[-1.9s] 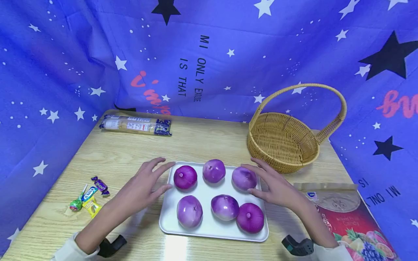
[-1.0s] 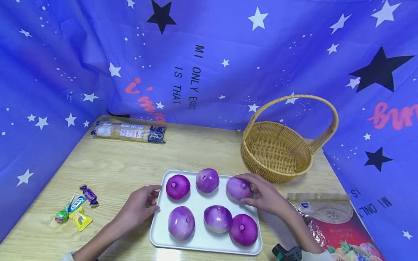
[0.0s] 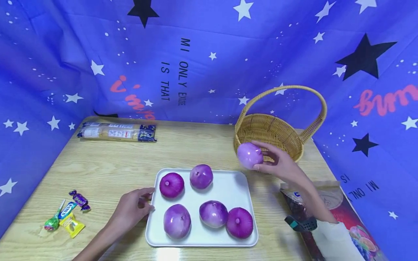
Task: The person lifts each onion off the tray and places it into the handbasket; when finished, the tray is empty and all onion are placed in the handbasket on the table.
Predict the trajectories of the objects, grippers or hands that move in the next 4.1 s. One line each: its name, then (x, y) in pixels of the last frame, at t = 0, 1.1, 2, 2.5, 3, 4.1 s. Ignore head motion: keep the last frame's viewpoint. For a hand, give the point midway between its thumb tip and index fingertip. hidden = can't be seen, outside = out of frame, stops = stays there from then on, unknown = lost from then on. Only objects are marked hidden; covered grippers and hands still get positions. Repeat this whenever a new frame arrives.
light purple onion: (250, 155) (264, 130) stops
light purple onion: (201, 177) (201, 177) (201, 177) (201, 177) (201, 176) (233, 149)
right hand: (260, 154) (272, 128) (274, 119) (237, 140) (207, 171) (243, 146)

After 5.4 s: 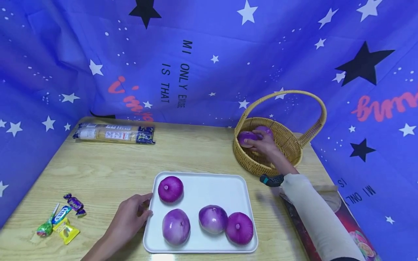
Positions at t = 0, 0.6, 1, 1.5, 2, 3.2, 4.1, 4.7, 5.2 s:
dark magenta onion: (240, 228) (240, 228) (240, 228) (240, 228) (238, 229) (249, 185) (264, 155) (257, 156) (263, 159)
right hand: (255, 136) (267, 141) (268, 159) (253, 207) (248, 221) (260, 180) (272, 150) (264, 154) (273, 151)

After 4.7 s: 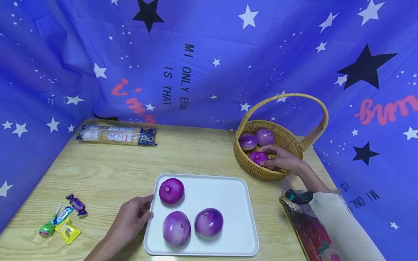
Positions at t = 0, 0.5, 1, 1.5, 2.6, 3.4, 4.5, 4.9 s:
purple and white onion: (209, 223) (209, 223) (209, 223) (209, 223) (211, 214) (252, 151) (283, 142) (279, 147)
right hand: (265, 157) (274, 154) (261, 164) (224, 204) (223, 208) (264, 149) (291, 139) (284, 145)

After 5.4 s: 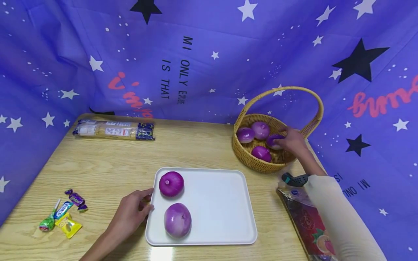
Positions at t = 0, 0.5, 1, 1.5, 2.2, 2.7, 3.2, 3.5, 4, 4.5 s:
large pale purple onion: (178, 220) (178, 220) (178, 220) (177, 219) (179, 218) (205, 188) (263, 146) (277, 143) (279, 150) (278, 154)
right hand: (282, 135) (259, 138) (199, 199) (188, 216) (189, 214) (216, 184) (273, 145) (285, 141) (285, 147) (282, 149)

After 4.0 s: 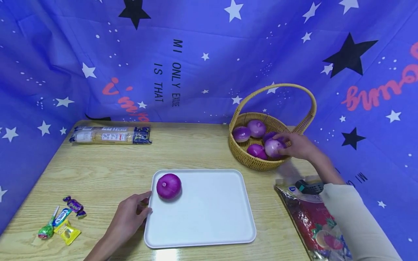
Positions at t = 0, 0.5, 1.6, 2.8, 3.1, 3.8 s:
dark magenta onion: (169, 187) (169, 187) (169, 186) (189, 172) (213, 154) (257, 134)
right hand: (280, 145) (277, 147) (182, 179) (197, 171) (222, 154) (263, 132)

